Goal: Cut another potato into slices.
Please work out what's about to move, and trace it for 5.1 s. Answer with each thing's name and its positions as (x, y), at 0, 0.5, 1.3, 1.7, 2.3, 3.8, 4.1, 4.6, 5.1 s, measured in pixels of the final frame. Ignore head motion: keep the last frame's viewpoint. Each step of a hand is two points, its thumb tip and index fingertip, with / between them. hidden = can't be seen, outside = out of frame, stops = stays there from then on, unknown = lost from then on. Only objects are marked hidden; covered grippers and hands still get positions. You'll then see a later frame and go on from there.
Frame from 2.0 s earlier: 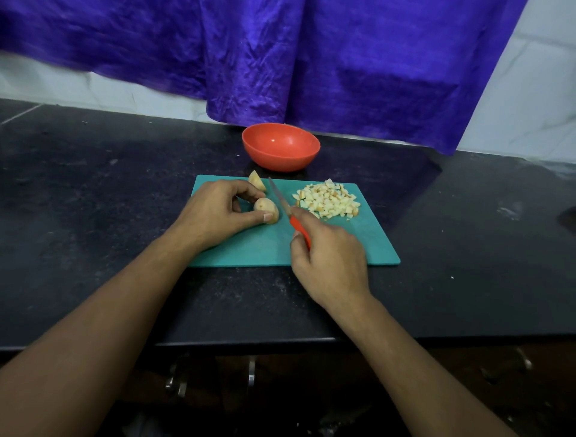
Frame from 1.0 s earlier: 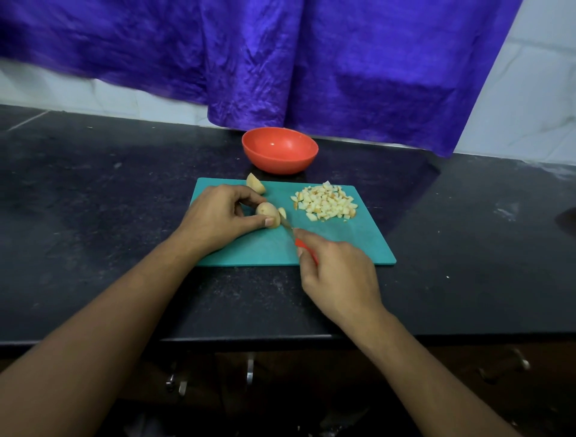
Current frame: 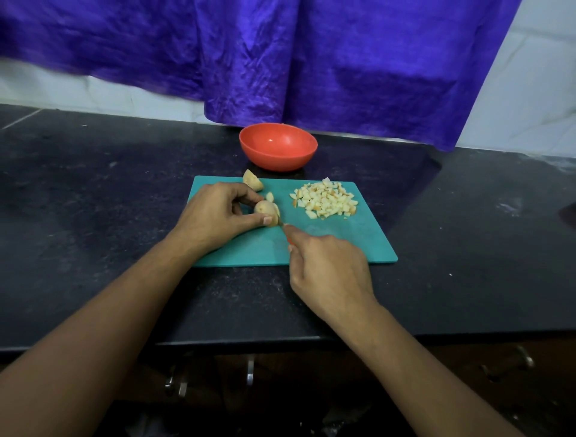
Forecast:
orange-handled knife: (283, 225) (282, 214) (276, 215) (279, 224) (294, 227) (280, 225) (294, 229) (277, 208) (277, 222)
potato half: (252, 180) (252, 180) (251, 182) (233, 174) (240, 179) stops
pale potato slices: (270, 197) (270, 197) (270, 197) (270, 197) (270, 197) (270, 197) (283, 212) (284, 209) (285, 207)
right hand: (291, 239)/(283, 214) (288, 221)/(281, 198) (282, 231)/(277, 204) (281, 245)/(278, 211) (299, 234)/(292, 209) (285, 239)/(277, 212) (299, 235)/(294, 214) (283, 214)/(275, 191) (281, 232)/(274, 208)

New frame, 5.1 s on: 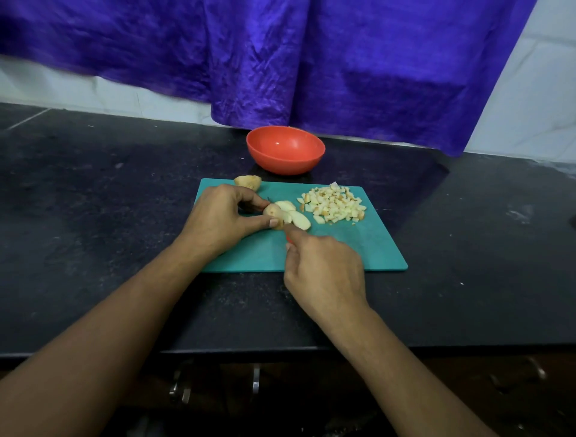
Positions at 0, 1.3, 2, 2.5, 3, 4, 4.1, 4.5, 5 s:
orange-handled knife: (285, 227) (274, 207) (308, 221) (277, 206) (287, 217) (279, 214) (281, 217) (288, 224) (281, 214)
right hand: (289, 237)/(283, 213) (287, 236)/(280, 205) (312, 228)/(308, 203) (285, 219)/(278, 192) (291, 224)/(286, 201) (290, 234)/(283, 209) (291, 240)/(285, 212) (292, 231)/(288, 206) (290, 231)/(282, 201)

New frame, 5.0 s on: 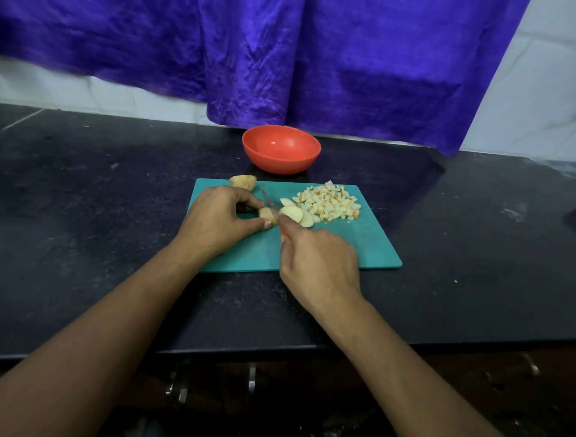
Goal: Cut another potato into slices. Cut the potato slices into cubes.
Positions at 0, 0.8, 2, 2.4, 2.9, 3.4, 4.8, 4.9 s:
orange-handled knife: (276, 214) (287, 223) (274, 226) (270, 219) (263, 214) (264, 217) (337, 201) (336, 201)
left hand: (271, 221)/(265, 206) (268, 224)/(262, 207) (265, 221)/(260, 205) (266, 223)/(257, 207) (264, 221)/(256, 209) (261, 220)/(255, 210) (312, 222)/(311, 218) (303, 220)/(302, 217)
right hand: (285, 231)/(277, 201) (290, 231)/(288, 207) (284, 244)/(277, 215) (275, 228)/(271, 202) (270, 226)/(265, 197) (274, 236)/(267, 208) (344, 215)/(343, 194) (342, 215)/(342, 194)

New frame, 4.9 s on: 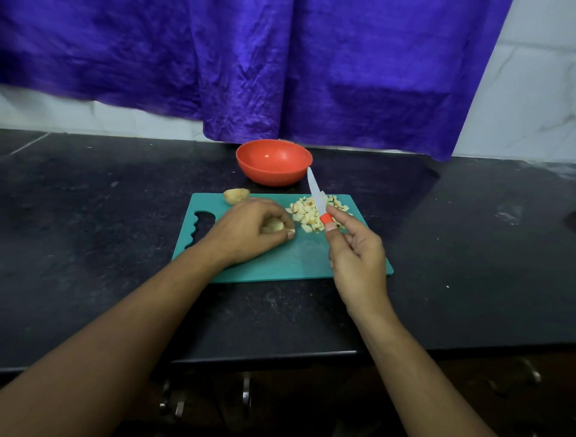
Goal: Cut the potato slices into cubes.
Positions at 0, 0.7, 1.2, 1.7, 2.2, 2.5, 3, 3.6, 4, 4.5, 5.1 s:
orange-handled knife: (323, 211) (317, 214) (316, 216) (315, 215) (315, 216) (315, 216) (316, 216) (306, 230) (298, 239) (297, 238) (307, 238)
pale potato slices: (274, 225) (266, 218) (271, 215) (274, 205) (277, 227) (283, 235) (281, 231) (277, 233) (279, 232) (275, 231) (284, 231)
left hand: (293, 230)/(293, 228) (274, 226)/(278, 214) (284, 217)/(286, 211) (277, 199)/(281, 193) (277, 219)/(281, 211) (282, 229)/(285, 222) (286, 230)/(281, 223) (274, 230)/(281, 227) (274, 229)/(280, 226) (264, 229)/(271, 230) (284, 228)/(278, 223)
right hand: (330, 224)/(329, 203) (323, 226)/(323, 206) (318, 225)/(319, 206) (318, 226)/(320, 205) (320, 227)/(321, 206) (322, 227)/(322, 207) (323, 228)/(323, 208) (311, 239)/(308, 216) (304, 245)/(296, 225) (303, 244)/(297, 224) (313, 246)/(308, 222)

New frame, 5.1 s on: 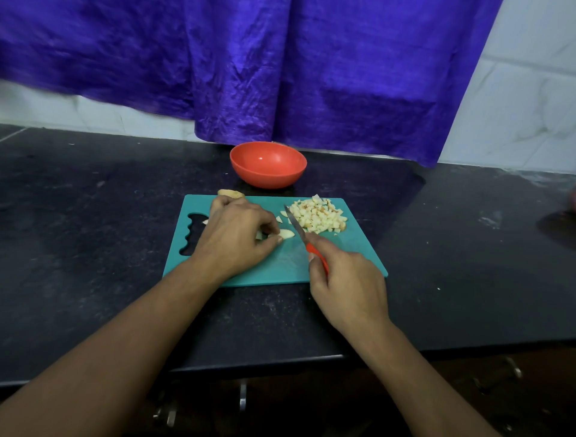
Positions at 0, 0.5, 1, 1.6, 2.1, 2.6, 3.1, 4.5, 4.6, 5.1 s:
orange-handled knife: (306, 241) (306, 245) (308, 256) (322, 258) (299, 254) (294, 256) (305, 256) (302, 258) (301, 258) (293, 262)
pale potato slices: (284, 234) (289, 241) (291, 248) (289, 245) (288, 245) (285, 245) stops
left hand: (281, 232)/(275, 227) (287, 241)/(280, 238) (284, 246)/(280, 245) (284, 241)/(277, 241) (283, 242)/(276, 241) (285, 242)/(275, 245) (281, 242)/(277, 242) (280, 244)/(275, 244) (283, 245)/(276, 243) (275, 246)/(270, 243)
right hand: (312, 250)/(306, 226) (310, 252)/(304, 230) (314, 264)/(307, 237) (327, 264)/(321, 239) (309, 267)/(299, 242) (299, 264)/(292, 239) (311, 261)/(303, 236) (307, 269)/(301, 243) (307, 268)/(301, 240) (302, 272)/(293, 247)

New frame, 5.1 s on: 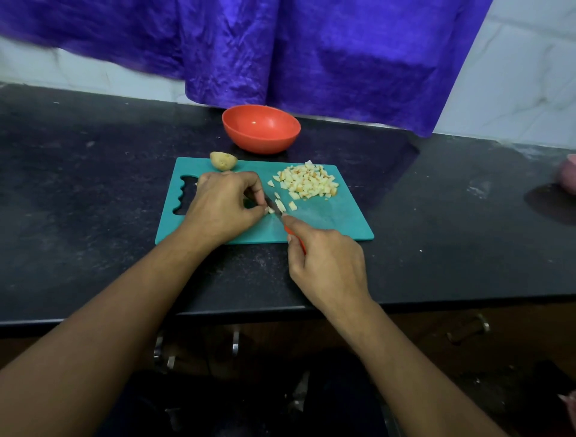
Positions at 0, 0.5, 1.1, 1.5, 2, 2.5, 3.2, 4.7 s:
orange-handled knife: (283, 222) (299, 221) (299, 213) (309, 207) (317, 202) (307, 214) (309, 212) (288, 211)
pale potato slices: (273, 209) (276, 208) (278, 207) (278, 206) (291, 202) (293, 203) (286, 203) (282, 207)
left hand: (266, 208)/(261, 204) (266, 204)/(265, 197) (271, 209)/(276, 201) (280, 211)/(280, 188) (293, 203)/(284, 194) (292, 199)/(286, 198) (285, 201)/(277, 185) (281, 202)/(276, 199)
right hand: (291, 230)/(284, 208) (309, 228)/(301, 207) (311, 222)/(301, 202) (317, 216)/(312, 194) (324, 212)/(322, 189) (315, 219)/(308, 201) (316, 218)/(311, 196) (295, 221)/(288, 200)

